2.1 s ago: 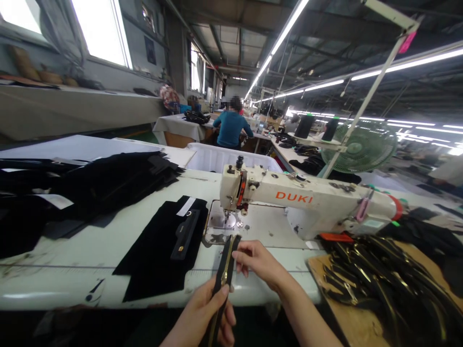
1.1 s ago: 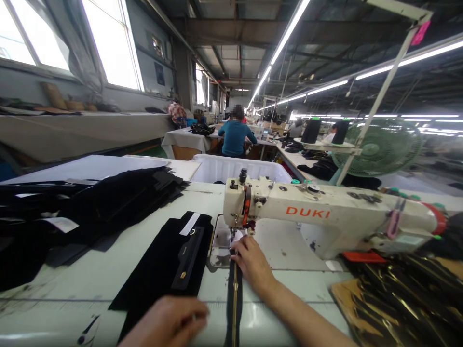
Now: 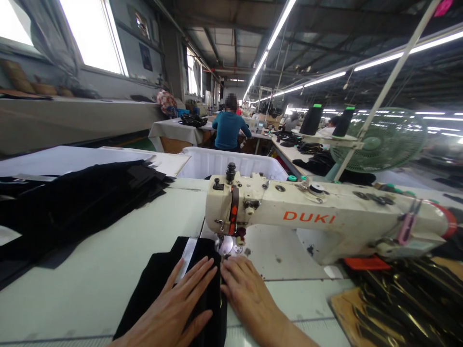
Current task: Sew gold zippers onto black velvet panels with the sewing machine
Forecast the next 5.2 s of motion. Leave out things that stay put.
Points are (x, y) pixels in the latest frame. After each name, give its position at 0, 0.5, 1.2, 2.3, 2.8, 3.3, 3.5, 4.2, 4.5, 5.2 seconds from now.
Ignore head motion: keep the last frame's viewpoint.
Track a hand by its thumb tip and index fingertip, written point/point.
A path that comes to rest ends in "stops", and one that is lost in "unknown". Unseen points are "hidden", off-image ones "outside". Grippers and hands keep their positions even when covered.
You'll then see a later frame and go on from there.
black zipper with gold teeth: (222, 307) (221, 301) (220, 299) (222, 286) (222, 285) (221, 309) (221, 310) (258, 279) (225, 302) (221, 318)
black velvet panel with white label and ring: (170, 294) (170, 290) (172, 287) (177, 271) (177, 272) (170, 297) (166, 305) (178, 274) (176, 275) (164, 306)
left hand: (208, 311)/(220, 269) (210, 300)/(221, 262) (206, 294)/(221, 263) (209, 274)/(225, 248) (209, 276)/(225, 249) (211, 336)/(221, 277) outside/(214, 341) (174, 311)/(177, 324) (178, 334)/(197, 303) outside
right hand: (219, 285)/(216, 265) (219, 284)/(217, 266) (218, 284)/(216, 267) (224, 264)/(219, 250) (226, 262)/(219, 252) (238, 281)/(225, 260) outside/(219, 338) (273, 288)/(260, 293) outside outside

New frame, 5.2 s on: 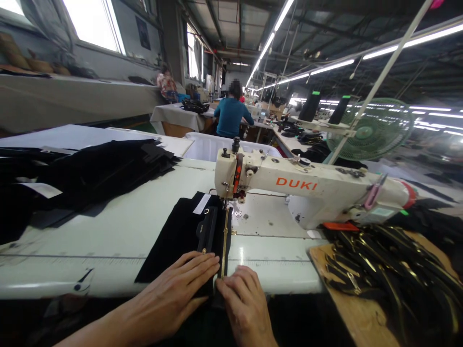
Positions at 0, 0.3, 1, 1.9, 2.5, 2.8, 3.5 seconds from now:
black zipper with gold teeth: (225, 249) (224, 244) (227, 223) (224, 232) (225, 236) (223, 238) (223, 222)
black velvet panel with white label and ring: (183, 241) (182, 242) (191, 217) (187, 218) (191, 221) (188, 220) (194, 204)
left hand: (198, 291)/(224, 268) (198, 306)/(227, 265) (216, 245)/(235, 232) (217, 263)/(228, 243) (216, 274)/(232, 243) (211, 275)/(232, 241) (214, 244)/(231, 216)
right hand: (225, 290)/(215, 281) (240, 260)/(222, 255) (239, 220)/(229, 210) (235, 214)/(235, 218) (231, 204)/(233, 206) (234, 203)/(233, 198) (237, 223)/(224, 216)

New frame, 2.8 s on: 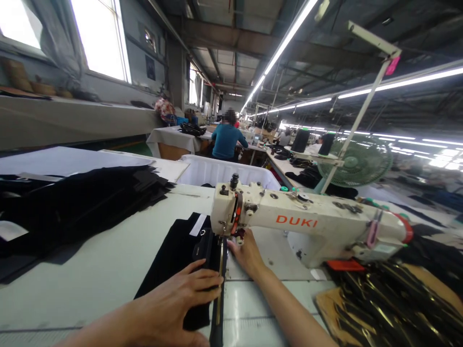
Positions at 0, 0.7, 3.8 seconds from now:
black zipper with gold teeth: (220, 287) (220, 262) hidden
black velvet panel with white label and ring: (179, 268) (189, 242) hidden
left hand: outside/(230, 294) (209, 297)/(228, 257) (123, 259)/(128, 269)
right hand: (231, 238)/(231, 232) (235, 264)/(221, 256) unknown

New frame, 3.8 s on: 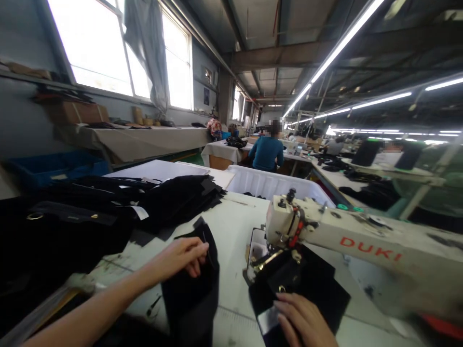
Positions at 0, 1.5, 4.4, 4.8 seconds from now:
plain black velvet panel: (192, 287) outside outside outside
left hand: (204, 247)/(203, 257) (199, 313)/(185, 304) (179, 306)/(185, 287) (181, 333)/(186, 300)

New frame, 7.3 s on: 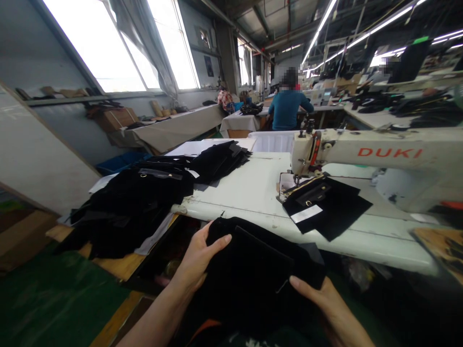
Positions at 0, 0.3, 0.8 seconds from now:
plain black velvet panel: (257, 273) (262, 262) (267, 247)
left hand: (233, 234)/(231, 224) (242, 236)/(236, 223) (253, 221)/(243, 216)
right hand: (292, 270)/(285, 261) (301, 259)/(294, 256) (306, 245)/(299, 244)

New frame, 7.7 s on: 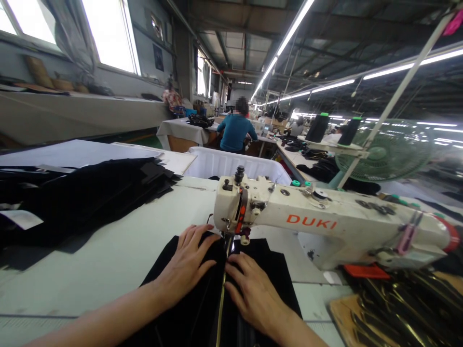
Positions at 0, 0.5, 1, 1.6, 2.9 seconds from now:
black zipper with gold teeth: (222, 294) (222, 285) stops
black velvet panel with white label and ring: (262, 294) (258, 276) (258, 274) (259, 286) (257, 279)
plain black velvet panel: (177, 294) (175, 276) (176, 274) (180, 285) (184, 277)
left hand: (213, 259)/(223, 241) (217, 278)/(224, 248) (217, 277)/(226, 249) (215, 266)/(227, 249) (216, 265)/(228, 247)
right hand: (228, 283)/(220, 266) (225, 273)/(219, 256) (226, 277)/(220, 260) (224, 299)/(220, 297) (229, 271)/(223, 257)

